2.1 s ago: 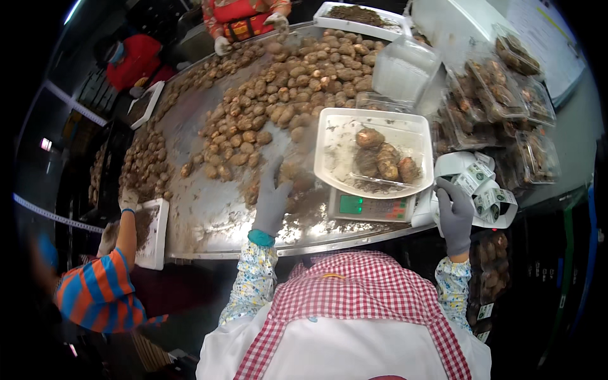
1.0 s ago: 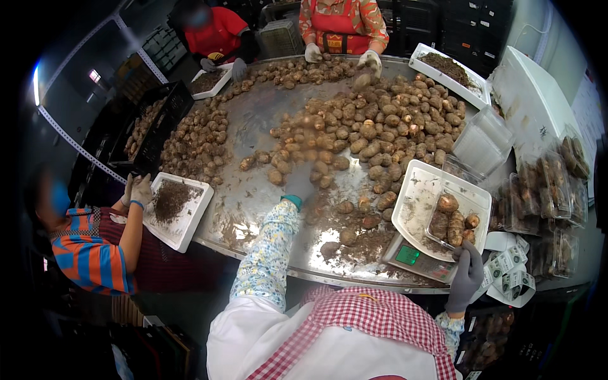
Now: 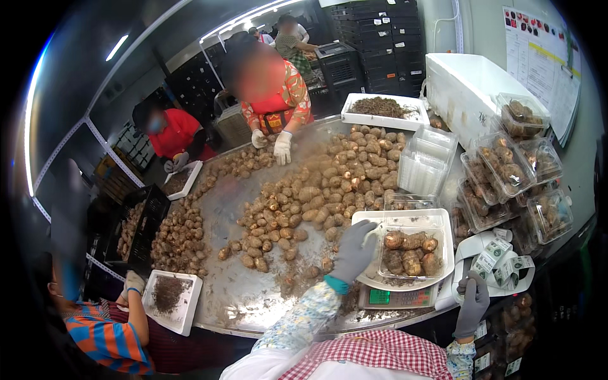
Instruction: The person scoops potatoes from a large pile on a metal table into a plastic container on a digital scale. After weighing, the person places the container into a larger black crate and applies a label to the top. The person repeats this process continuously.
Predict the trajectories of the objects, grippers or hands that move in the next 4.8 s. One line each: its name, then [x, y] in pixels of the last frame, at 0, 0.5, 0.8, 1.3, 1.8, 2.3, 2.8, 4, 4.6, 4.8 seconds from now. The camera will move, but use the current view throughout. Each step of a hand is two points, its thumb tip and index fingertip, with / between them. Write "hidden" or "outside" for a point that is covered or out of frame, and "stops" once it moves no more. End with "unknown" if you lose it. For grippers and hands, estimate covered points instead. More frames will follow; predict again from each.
left hand: [374, 237]/[374, 226] [312, 269]/[311, 265] [315, 269]/[315, 265] [302, 279]/[300, 273] [315, 312]/[312, 292] [330, 309]/[329, 292] [320, 296]/[317, 289] [325, 306]/[318, 293] stops
right hand: [472, 280]/[470, 274] [460, 263]/[452, 267] [460, 259]/[452, 262] [466, 260]/[458, 261] [460, 273]/[453, 273] [469, 289]/[462, 288] [465, 278]/[462, 274] [422, 272]/[424, 265] [413, 273]/[430, 256] [415, 273]/[429, 256]

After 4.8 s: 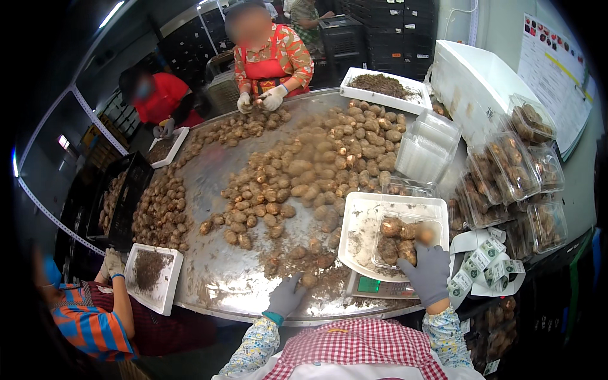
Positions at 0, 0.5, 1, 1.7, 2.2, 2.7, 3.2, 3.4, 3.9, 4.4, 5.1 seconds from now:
left hand: [305, 288]/[299, 274] [306, 289]/[301, 273] [312, 291]/[304, 272] [304, 291]/[301, 279] [311, 295]/[306, 288] [299, 290]/[294, 285] [303, 292]/[291, 289] [306, 295]/[291, 290] [299, 295]/[290, 289] [296, 293]/[290, 287] [301, 274]/[302, 265]
right hand: [402, 263]/[418, 247] [416, 258]/[422, 240] [425, 252]/[425, 245] [424, 258]/[423, 253] [238, 284]/[185, 262] [316, 291]/[307, 280] [363, 305]/[354, 288] [362, 298]/[353, 282] [365, 304]/[360, 293] [383, 313]/[386, 308] [426, 253]/[426, 247]

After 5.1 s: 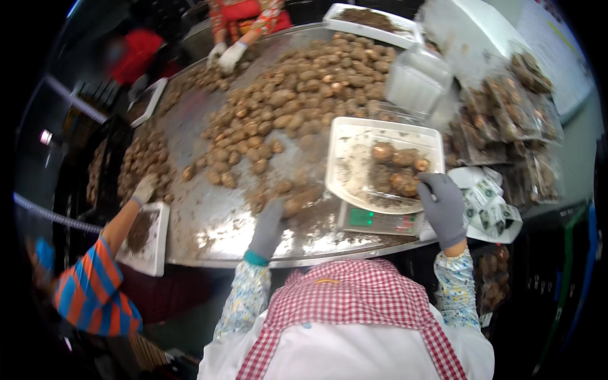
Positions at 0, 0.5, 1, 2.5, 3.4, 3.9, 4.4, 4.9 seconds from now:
clear plastic clamshell container: [399, 170] [399, 170] [399, 170] [398, 168] [400, 170] [433, 225] [474, 334] [492, 303]
elongated brown potato: [291, 206] [325, 191] [317, 168] hidden [347, 209] [364, 222] [383, 236] [401, 250]
left hand: [288, 210]/[289, 200] [311, 184]/[330, 188] [319, 168]/[311, 157] [284, 172]/[285, 155] [367, 189]/[367, 185] [390, 251]/[397, 242] [451, 288]/[454, 285] [429, 232]/[432, 231]
right hand: [422, 184]/[422, 179] [427, 179]/[430, 176] [410, 164]/[409, 147] [442, 126]/[431, 124] [434, 206]/[435, 195] [467, 258]/[457, 233] [479, 344]/[479, 334] [505, 321]/[509, 318]

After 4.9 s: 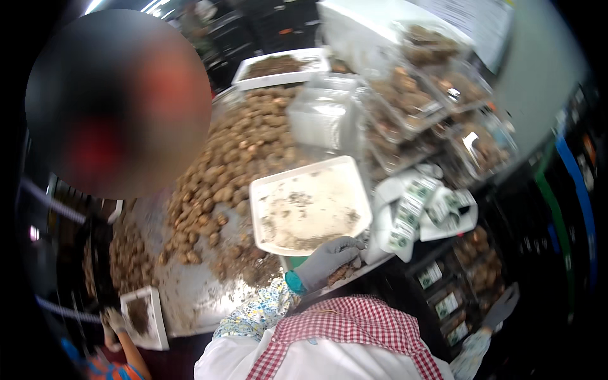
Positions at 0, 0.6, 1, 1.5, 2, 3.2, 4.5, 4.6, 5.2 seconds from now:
clear plastic clamshell container: hidden hidden hidden [321, 108] [307, 208] [323, 203] stops
elongated brown potato: [340, 274] [246, 287] [243, 279] [242, 287] [274, 222] [346, 209] stops
handful of brown potatoes: hidden hidden hidden hidden hidden [226, 219] [238, 226] [251, 221] [321, 198]
brown potato: hidden hidden hidden hidden hidden hidden [209, 212] [207, 210] [284, 188]
left hand: [357, 250]/[365, 247] [235, 266]/[243, 260] [233, 260]/[239, 254] [229, 269]/[237, 262] [277, 233]/[267, 207] [214, 239]/[209, 234] [216, 218]/[211, 211] [219, 216]/[214, 209] [284, 193]/[284, 175]
right hand: [510, 290]/[513, 285] [307, 118]/[311, 110] [312, 112]/[320, 115] [309, 93]/[312, 89] [317, 240]/[317, 236] [218, 230]/[221, 217] [228, 227]/[232, 214] [240, 228]/[244, 212] [368, 187]/[374, 171]

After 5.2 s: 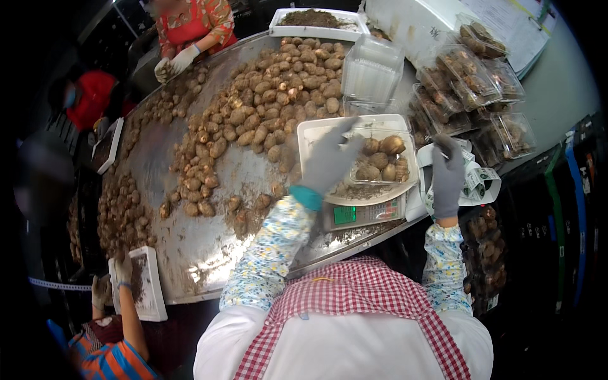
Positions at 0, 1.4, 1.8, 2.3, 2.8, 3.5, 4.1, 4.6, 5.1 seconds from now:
round brown potato: hidden [286, 229] [357, 221] [384, 161] [384, 161] [384, 161] hidden hidden hidden
small round brown potato: hidden [283, 228] [289, 228] [359, 155] [361, 156] [361, 156] hidden hidden hidden
brown potato with pale tip: hidden hidden hidden hidden hidden hidden hidden [204, 206] [295, 216]
left hand: [354, 143]/[350, 125] [286, 232]/[274, 223] [294, 231]/[282, 218] [362, 157]/[341, 141] [330, 152]/[320, 133] [303, 155]/[292, 144] [247, 220]/[243, 214] [210, 204]/[197, 202] [279, 210]/[295, 207]
right hand: [433, 152]/[437, 139] [289, 229]/[284, 224] [352, 225]/[356, 206] [415, 154]/[414, 144] [454, 171]/[448, 163] [440, 181]/[434, 175] [326, 187]/[322, 181] [278, 245]/[277, 240] [305, 233]/[305, 210]

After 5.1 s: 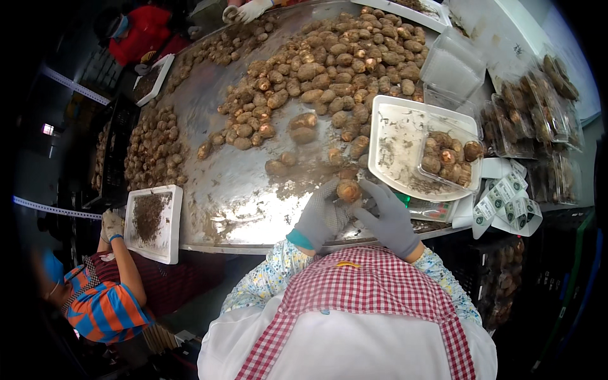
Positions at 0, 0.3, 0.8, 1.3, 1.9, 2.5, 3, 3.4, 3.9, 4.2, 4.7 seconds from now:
brown potato with pale tip: [349, 190] [376, 206] [414, 181] [446, 160] [446, 160] [445, 158] [369, 200] hidden hidden hidden hidden
small oval brown potato: hidden hidden [465, 132] [314, 121] [287, 159] [287, 159] [287, 159] [291, 156] hidden hidden hidden
left hand: [335, 180]/[351, 181] [365, 193]/[381, 188] [473, 146]/[464, 118] [323, 131]/[317, 126] [285, 172]/[283, 168] [299, 172]/[298, 168] [269, 176]/[264, 168] [296, 157]/[284, 149] [436, 159]/[444, 136] [375, 124]/[373, 114] [298, 158]/[301, 151]
right hand: [358, 211]/[363, 187] [380, 225]/[381, 208] [445, 216]/[448, 208] [448, 229]/[447, 221] [491, 189]/[492, 179] [452, 167]/[452, 151] [370, 204]/[367, 188] [315, 197]/[321, 190] [366, 233]/[364, 226] [469, 229]/[469, 221] [501, 167]/[497, 152]

